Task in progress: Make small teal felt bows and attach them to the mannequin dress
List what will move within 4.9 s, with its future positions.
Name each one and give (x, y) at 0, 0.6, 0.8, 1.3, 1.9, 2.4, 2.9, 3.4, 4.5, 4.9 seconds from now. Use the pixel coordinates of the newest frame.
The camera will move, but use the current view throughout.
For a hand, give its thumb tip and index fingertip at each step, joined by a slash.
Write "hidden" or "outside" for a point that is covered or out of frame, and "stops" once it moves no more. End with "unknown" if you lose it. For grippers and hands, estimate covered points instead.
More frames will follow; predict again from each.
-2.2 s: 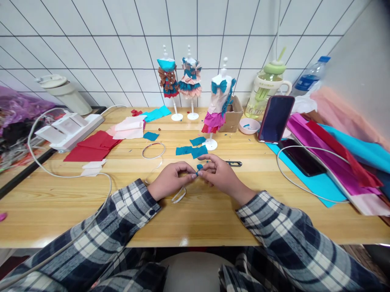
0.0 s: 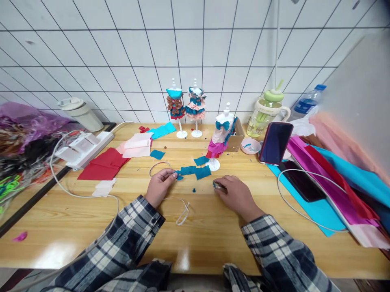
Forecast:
small teal bow: (179, 175) (178, 175) (179, 175) (208, 183) (207, 185) (207, 185) (211, 184) (206, 185) stops
black thread snips: (219, 187) (232, 183) (232, 183) (222, 186) (231, 182) (239, 181) stops
left hand: (178, 174)/(176, 174) (176, 175)/(175, 174) (178, 175)/(178, 174) (205, 187)/(208, 187) (171, 178)/(174, 177) (198, 182)/(196, 185) (208, 191)/(202, 187) (205, 182)/(205, 183) (204, 185)/(204, 182) (204, 186)/(205, 186)
right hand: (218, 188)/(215, 182) (192, 191)/(190, 189) (203, 184)/(200, 185) (221, 179)/(218, 179) (233, 182)/(232, 178) (212, 181)/(209, 178) (212, 182)/(210, 183) (208, 181)/(208, 181) (208, 186)/(206, 185) (208, 185)/(208, 186)

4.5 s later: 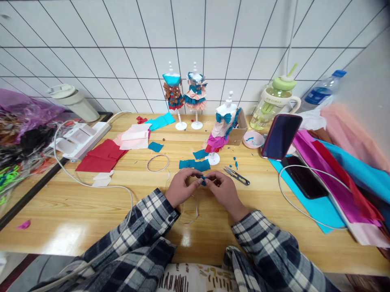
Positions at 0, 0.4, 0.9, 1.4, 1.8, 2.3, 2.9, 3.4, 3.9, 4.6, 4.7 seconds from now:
small teal bow: (204, 180) (204, 181) (203, 182) (202, 178) (202, 180) (205, 179) (211, 178) (217, 177) stops
thin roll of white tape: (158, 163) (158, 163) (158, 163) (158, 163) (158, 163) (158, 163) (158, 163) (160, 161) (172, 163) (195, 166) (192, 176)
left hand: (202, 180)/(202, 177) (202, 181)/(203, 181) (204, 184)/(204, 183) (205, 181)/(203, 177) (205, 183)/(203, 183) (203, 179)/(201, 179) (198, 174)/(199, 171) (160, 171)/(159, 168) unknown
right hand: (206, 181)/(205, 179) (207, 180)/(206, 181) (206, 181)/(208, 185) (206, 180)/(205, 182) (206, 180)/(206, 182) (206, 181)/(206, 182) (212, 179)/(211, 181) (233, 169)/(233, 171) (231, 169)/(229, 169) (213, 179)/(210, 178) (209, 182)/(208, 183)

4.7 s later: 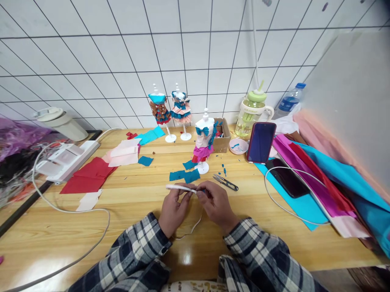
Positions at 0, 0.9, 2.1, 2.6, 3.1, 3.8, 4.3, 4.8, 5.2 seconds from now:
black thread snips: (227, 182) (227, 182) (227, 182) (227, 182) (227, 182) (227, 182) (223, 179) (201, 188) (197, 189)
thin roll of white tape: (181, 188) (182, 181) (186, 186) (186, 188) (191, 188) (190, 194) (189, 187) stops
left hand: (190, 192)/(190, 188) (188, 189)/(180, 171) (195, 196)/(187, 175) (195, 197)/(190, 175) (192, 196)/(193, 178) (192, 199)/(200, 191) (182, 187)/(187, 182) (183, 186)/(186, 177) (184, 188)/(184, 174)
right hand: (197, 193)/(196, 193) (197, 194)/(194, 192) (196, 197)/(193, 194) (200, 193)/(196, 192) (201, 194)/(195, 188) (198, 193)/(196, 194) (222, 178)/(227, 176) (202, 188)/(202, 187) (198, 189)/(194, 193)

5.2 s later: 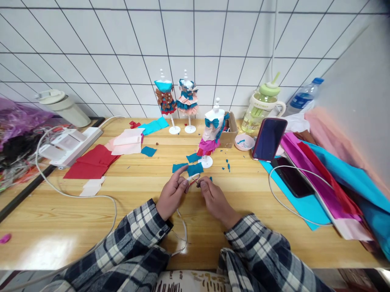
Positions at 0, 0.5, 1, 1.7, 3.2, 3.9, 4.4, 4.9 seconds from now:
small teal bow: (211, 179) (211, 179) (211, 179) (211, 179) (211, 179) (210, 181) (197, 181) (193, 186)
black thread snips: (201, 182) (200, 184) (200, 184) (199, 184) (223, 181) (221, 180) (233, 181) (233, 181)
thin roll of white tape: (192, 180) (191, 180) (191, 179) (191, 180) (149, 166) stops
left hand: (188, 180)/(187, 166) (187, 180)/(186, 165) (187, 181)/(185, 164) (189, 183)/(187, 165) (184, 174)/(187, 170) (205, 179)/(205, 178) (191, 182)/(191, 183) (191, 177)/(194, 190)
right hand: (202, 182)/(197, 186) (202, 182)/(197, 188) (202, 183)/(198, 188) (200, 183)/(197, 188) (222, 182)/(219, 178) (219, 178)/(218, 179) (212, 179)/(216, 160) (204, 185)/(231, 163)

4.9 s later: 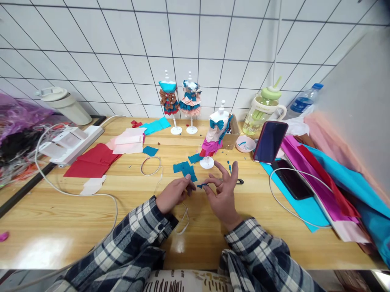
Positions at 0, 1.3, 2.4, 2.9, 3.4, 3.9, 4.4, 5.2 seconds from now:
left hand: (194, 177)/(196, 190) (200, 184)/(198, 188) (198, 186)/(197, 187) (199, 190)/(200, 188) (199, 188)/(200, 187) (200, 189)/(199, 189) stops
right hand: (206, 185)/(234, 164) (204, 187)/(201, 184) (204, 186)/(201, 184) (203, 188)/(203, 184) (206, 186)/(206, 175) (204, 190)/(202, 177) (204, 190)/(200, 188) (205, 190)/(204, 189)

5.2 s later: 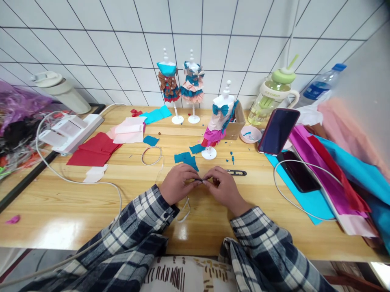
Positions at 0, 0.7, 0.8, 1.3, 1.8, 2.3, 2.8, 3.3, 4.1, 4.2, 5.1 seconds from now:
small teal bow: (202, 180) (194, 173) (195, 172) (200, 174) (200, 175) (200, 176) (202, 180) (200, 180) (203, 178) (202, 176) (204, 170)
black thread snips: (235, 172) (213, 173) (207, 173) (202, 179) (203, 178) (212, 172) (228, 170) stops
left hand: (201, 182)/(202, 181) (196, 172)/(196, 174) (197, 172)/(196, 173) (200, 175)/(199, 175) (201, 177)/(200, 177) (202, 177)/(201, 175) (203, 182)/(199, 171) (199, 171)/(201, 182) (203, 178)/(200, 180) (203, 177)/(200, 179) (203, 176)/(201, 172)
right hand: (206, 181)/(204, 179) (211, 174)/(212, 172) (206, 177)/(205, 175) (204, 177)/(202, 185) (203, 178)/(203, 187) (210, 174)/(209, 177) (204, 179)/(202, 176) (206, 177)/(204, 177) (205, 179)/(205, 179) (204, 179)/(204, 180) (208, 174)/(208, 174)

